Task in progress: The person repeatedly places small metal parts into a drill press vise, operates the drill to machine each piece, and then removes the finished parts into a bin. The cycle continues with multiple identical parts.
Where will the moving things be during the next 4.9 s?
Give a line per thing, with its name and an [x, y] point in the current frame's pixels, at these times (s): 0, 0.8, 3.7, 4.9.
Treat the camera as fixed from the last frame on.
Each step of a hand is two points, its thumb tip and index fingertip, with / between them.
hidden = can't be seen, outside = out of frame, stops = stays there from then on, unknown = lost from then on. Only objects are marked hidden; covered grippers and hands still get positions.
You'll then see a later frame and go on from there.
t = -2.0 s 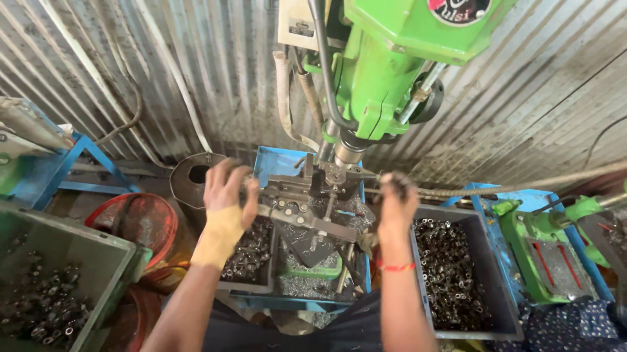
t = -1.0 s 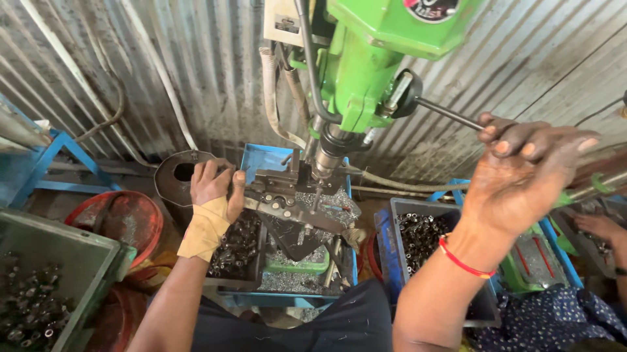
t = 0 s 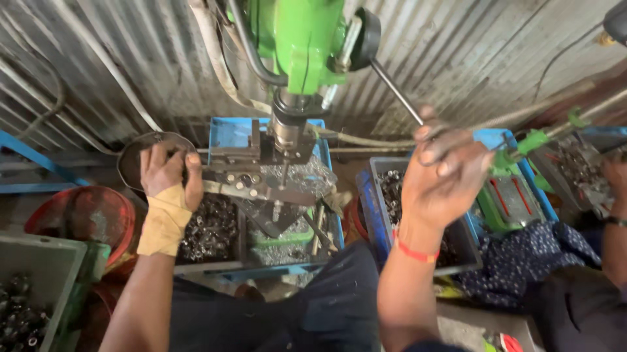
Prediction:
flat steel vise clamp lever: [207, 187] [218, 215] hidden hidden
left hand: [195, 155]/[192, 152] [218, 237]/[205, 222] unknown
right hand: [514, 153]/[460, 158] [304, 171]/[301, 166] [409, 271]/[409, 240] [406, 268]/[405, 239]

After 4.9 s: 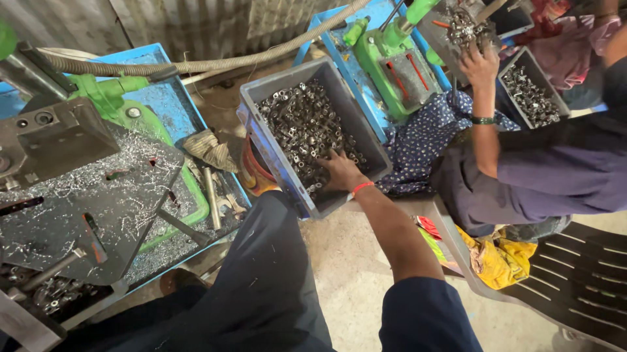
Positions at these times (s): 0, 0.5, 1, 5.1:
right hand: [325, 191]/[316, 161] [324, 187]/[313, 165] [328, 176]/[327, 154] [302, 187]/[289, 173]

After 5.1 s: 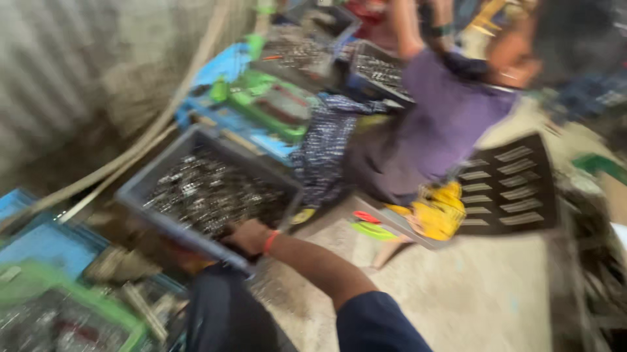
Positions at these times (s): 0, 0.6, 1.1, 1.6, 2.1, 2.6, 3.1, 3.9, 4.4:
handful of small metal parts: hidden [240, 237] [245, 206] [196, 230] outside outside outside outside outside
right hand: [239, 248]/[219, 242] [249, 242]/[227, 239] [245, 217]/[236, 205] [209, 231]/[188, 214] outside outside outside [30, 285]/[14, 274] outside

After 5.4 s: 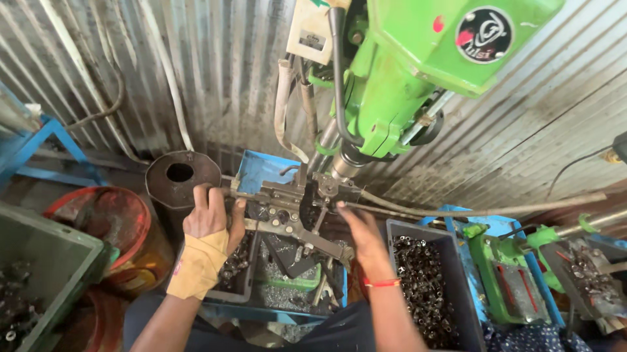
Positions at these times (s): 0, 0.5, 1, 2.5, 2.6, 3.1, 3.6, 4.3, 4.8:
black drill press feed handle: hidden hidden hidden [466, 159] [464, 159] [462, 162] [459, 168] [513, 85] [482, 73]
left hand: [242, 204]/[227, 194] [242, 195]/[236, 182] [249, 184]/[242, 185] [247, 183]/[240, 182] [247, 182]/[240, 182] [247, 182]/[241, 182] [247, 184]/[242, 183] [247, 182]/[240, 181] [238, 219]/[229, 203]
right hand: [342, 204]/[340, 202] [345, 204]/[345, 204] [500, 37]/[473, 23] [586, 224]/[525, 231] [583, 226]/[523, 232] [574, 230]/[516, 237] [541, 252]/[510, 232] [599, 71]/[586, 40] [541, 40]/[542, 28]

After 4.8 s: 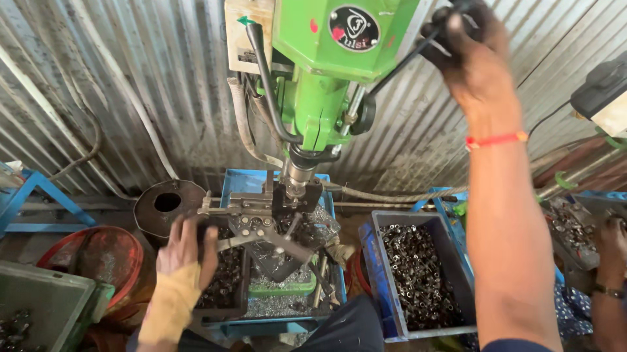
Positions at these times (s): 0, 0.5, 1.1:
flat steel vise clamp lever: [223, 243] [230, 258] [224, 267]
left hand: [214, 233]/[203, 220] [229, 279]/[219, 261] [150, 302]/[147, 286]
right hand: [453, 17]/[453, 7] [374, 153]/[369, 155] [322, 253]/[321, 254]

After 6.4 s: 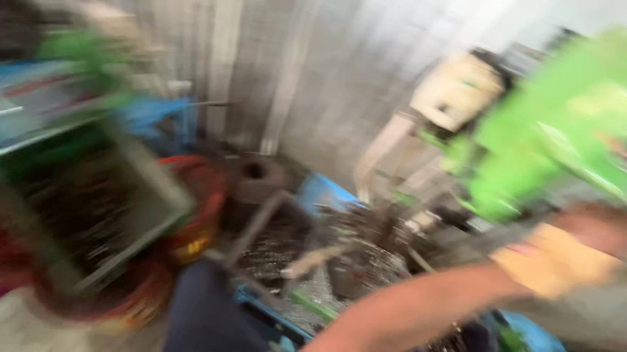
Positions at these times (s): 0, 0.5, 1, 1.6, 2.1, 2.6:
black drill press feed handle: hidden [624, 235] outside outside [624, 212] [557, 194]
left hand: [607, 254]/outside [619, 266]/outside [615, 270]/outside outside [500, 294]/[548, 286] outside
right hand: [573, 252]/[593, 239] outside outside outside outside outside

